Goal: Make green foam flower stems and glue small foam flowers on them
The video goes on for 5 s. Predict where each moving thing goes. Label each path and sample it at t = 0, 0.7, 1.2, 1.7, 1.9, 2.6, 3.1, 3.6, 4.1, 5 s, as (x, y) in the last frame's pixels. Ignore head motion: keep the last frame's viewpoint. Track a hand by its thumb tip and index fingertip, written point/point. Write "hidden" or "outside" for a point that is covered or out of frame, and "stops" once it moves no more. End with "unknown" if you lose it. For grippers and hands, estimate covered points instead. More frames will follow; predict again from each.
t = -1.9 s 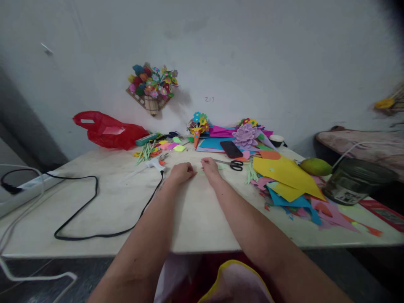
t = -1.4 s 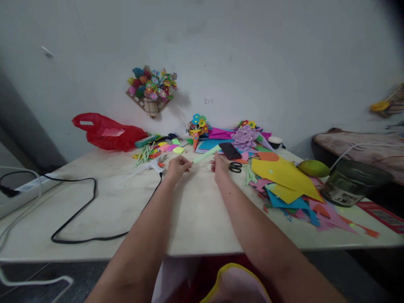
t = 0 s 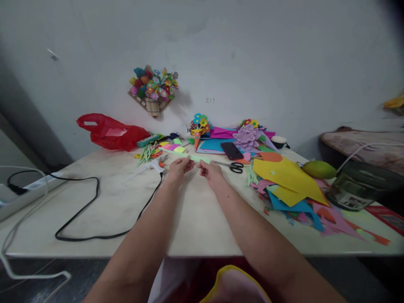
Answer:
light green foam strip: (197, 159) (182, 159) (183, 156) (184, 158) (183, 156) (182, 155) (173, 155) (147, 154) (131, 146) (185, 159)
white hot glue gun with black cord: (155, 165) (155, 165) (155, 165) (155, 165) (155, 165) (155, 165) (155, 165) (155, 162) (156, 158) (215, 148)
left hand: (190, 157)/(189, 160) (182, 156)/(181, 160) (186, 158)/(185, 161) (185, 158)/(185, 160) (186, 160)/(184, 161) (186, 161)/(183, 164) (173, 154)/(172, 155) (152, 156)/(149, 158) (138, 151)/(136, 154) (184, 163)/(179, 169)
right hand: (200, 160)/(204, 163) (190, 168)/(191, 171) (190, 167)/(191, 170) (191, 165)/(192, 166) (193, 165)/(194, 165) (193, 166)/(192, 163) (182, 169)/(179, 166) (158, 172)/(161, 165) (166, 165)/(164, 160) (211, 156)/(213, 153)

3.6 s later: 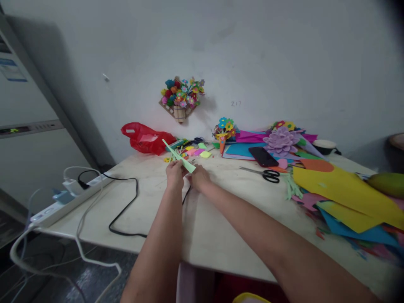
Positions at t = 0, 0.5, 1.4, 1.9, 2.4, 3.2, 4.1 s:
light green foam strip: (180, 158) (167, 151) (214, 164) (213, 171) stops
white hot glue gun with black cord: (186, 166) (187, 162) (248, 153) (242, 162) (239, 163) (238, 162) (245, 161)
left hand: (184, 161)/(181, 162) (173, 156)/(171, 159) (214, 168)/(209, 174) (206, 176)/(204, 178) (207, 175)/(204, 177) stops
right hand: (188, 176)/(190, 168) (196, 169)/(193, 164) (242, 162)/(244, 159) (233, 164)/(236, 167) (231, 166)/(234, 172) (230, 167)/(236, 173) (236, 162)/(241, 169)

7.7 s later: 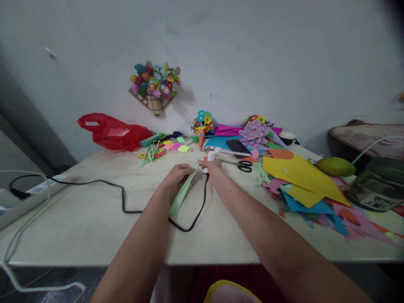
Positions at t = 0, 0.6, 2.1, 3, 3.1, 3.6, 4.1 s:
light green foam strip: (184, 190) (184, 193) (186, 185) (196, 167) (193, 165) (188, 162) (185, 164)
white hot glue gun with black cord: (211, 156) (213, 154) (211, 154) (225, 153) (226, 153) (209, 153) (207, 156)
left hand: (195, 170)/(195, 172) (196, 171)/(195, 173) (197, 167)/(196, 170) (192, 170)/(190, 170) (188, 168)/(188, 168) (180, 166)/(181, 166) (179, 166)/(180, 166)
right hand: (198, 160)/(203, 158) (200, 159)/(205, 156) (197, 156)/(204, 156) (212, 155)/(218, 155) (215, 153)/(219, 154) (203, 155)/(204, 162) (200, 159)/(203, 168)

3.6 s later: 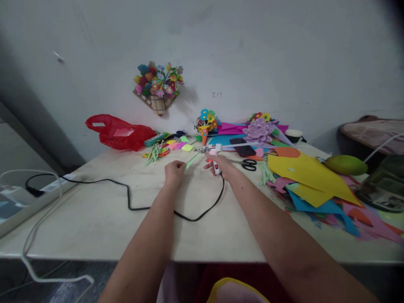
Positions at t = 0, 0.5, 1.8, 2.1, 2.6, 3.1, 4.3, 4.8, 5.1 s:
light green foam strip: (191, 161) (189, 163) (192, 162) (190, 163) (189, 163) (194, 159) (191, 150) (196, 151) (199, 153)
left hand: (184, 165)/(185, 165) (183, 165)/(183, 165) (184, 166)/(185, 166) (184, 165)/(185, 165) (184, 165)/(185, 166) (191, 164)/(190, 164) (187, 158)/(184, 155) (195, 161)/(190, 158) (195, 162)/(192, 157)
right hand: (206, 154)/(207, 161) (204, 158)/(207, 167) (208, 156)/(213, 164) (205, 158)/(211, 166) (204, 157)/(209, 165) (203, 157)/(208, 156) (204, 155)/(211, 154) (195, 158)/(202, 157) (196, 159)/(203, 156)

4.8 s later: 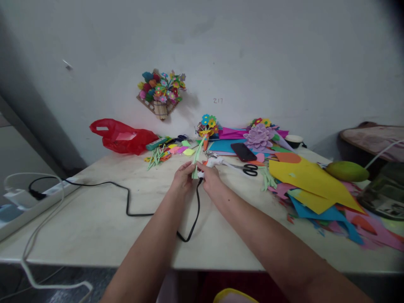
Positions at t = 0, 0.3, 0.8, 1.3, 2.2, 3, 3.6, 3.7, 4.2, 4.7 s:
light green foam strip: (198, 156) (200, 158) (192, 165) (188, 164) (185, 174) (205, 156) (200, 163) (197, 164) (192, 168) (191, 170)
white hot glue gun with black cord: (213, 162) (214, 160) (206, 159) (204, 160) (199, 164) (219, 159) (224, 160) (227, 160) (211, 158) (208, 161)
left hand: (196, 165)/(191, 162) (197, 167)/(193, 162) (194, 166)/(192, 168) (191, 165)/(188, 167) (172, 159)/(169, 162) (204, 177)/(197, 170) (196, 168)/(193, 169) (194, 168)/(192, 169) (186, 171)/(187, 172) (186, 173)/(186, 171)
right hand: (197, 162)/(204, 161) (198, 164)/(205, 161) (194, 169)/(199, 163) (192, 172)/(197, 166) (191, 181)/(194, 173) (204, 163)/(211, 160) (208, 162)/(216, 160) (212, 160)/(219, 159) (204, 160)/(205, 167) (201, 165)/(206, 174)

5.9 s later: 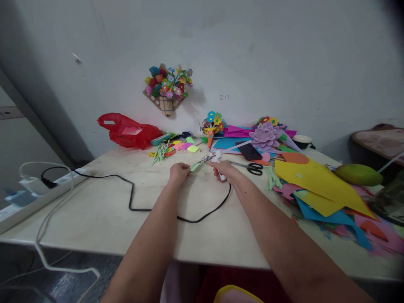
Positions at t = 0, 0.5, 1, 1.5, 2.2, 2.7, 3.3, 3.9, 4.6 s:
light green foam strip: (196, 166) (195, 167) (194, 168) (193, 167) (191, 160) (176, 152) (205, 151) (206, 169) (206, 170)
white hot glue gun with black cord: (215, 158) (216, 158) (210, 159) (208, 160) (215, 154) (205, 161) stops
left hand: (190, 170)/(191, 169) (190, 171)/(192, 168) (190, 171)/(191, 167) (190, 171)/(191, 167) (184, 167)/(183, 163) (172, 159)/(170, 155) (191, 161)/(191, 156) (198, 161)/(201, 169) (207, 167)/(200, 174)
right hand: (207, 162)/(214, 170) (208, 162)/(214, 169) (203, 165)/(210, 172) (201, 166)/(210, 173) (208, 156)/(210, 164) (209, 167)/(211, 164) (218, 148)/(209, 156) (208, 157)/(210, 160) (205, 157)/(211, 162)

